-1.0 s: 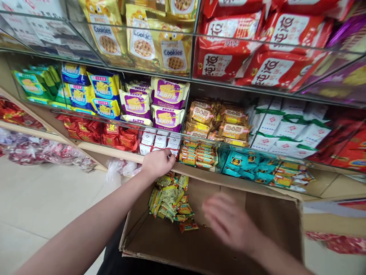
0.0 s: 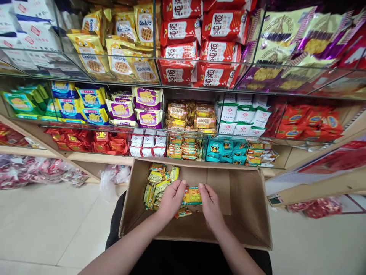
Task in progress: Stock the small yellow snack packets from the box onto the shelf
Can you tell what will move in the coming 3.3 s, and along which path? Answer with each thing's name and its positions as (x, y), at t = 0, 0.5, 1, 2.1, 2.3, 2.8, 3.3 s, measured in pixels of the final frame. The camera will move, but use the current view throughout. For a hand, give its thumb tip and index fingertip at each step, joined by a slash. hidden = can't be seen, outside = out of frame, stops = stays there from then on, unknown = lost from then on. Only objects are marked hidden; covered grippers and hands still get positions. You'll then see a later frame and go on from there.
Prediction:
bunch of small yellow-orange snack packets: (193, 196) (187, 204) (202, 148) (188, 149) stops
left hand: (185, 182)/(188, 190) (182, 184)/(182, 191) (153, 149)/(150, 152) (150, 150)/(149, 155) (151, 149)/(150, 155) (151, 149)/(150, 155) (148, 150)/(152, 146)
right hand: (200, 186)/(199, 195) (194, 204)/(190, 200) (205, 153)/(205, 149) (193, 147)/(194, 147) (193, 158)/(194, 162) (176, 214)/(179, 193) (180, 200)/(179, 200)

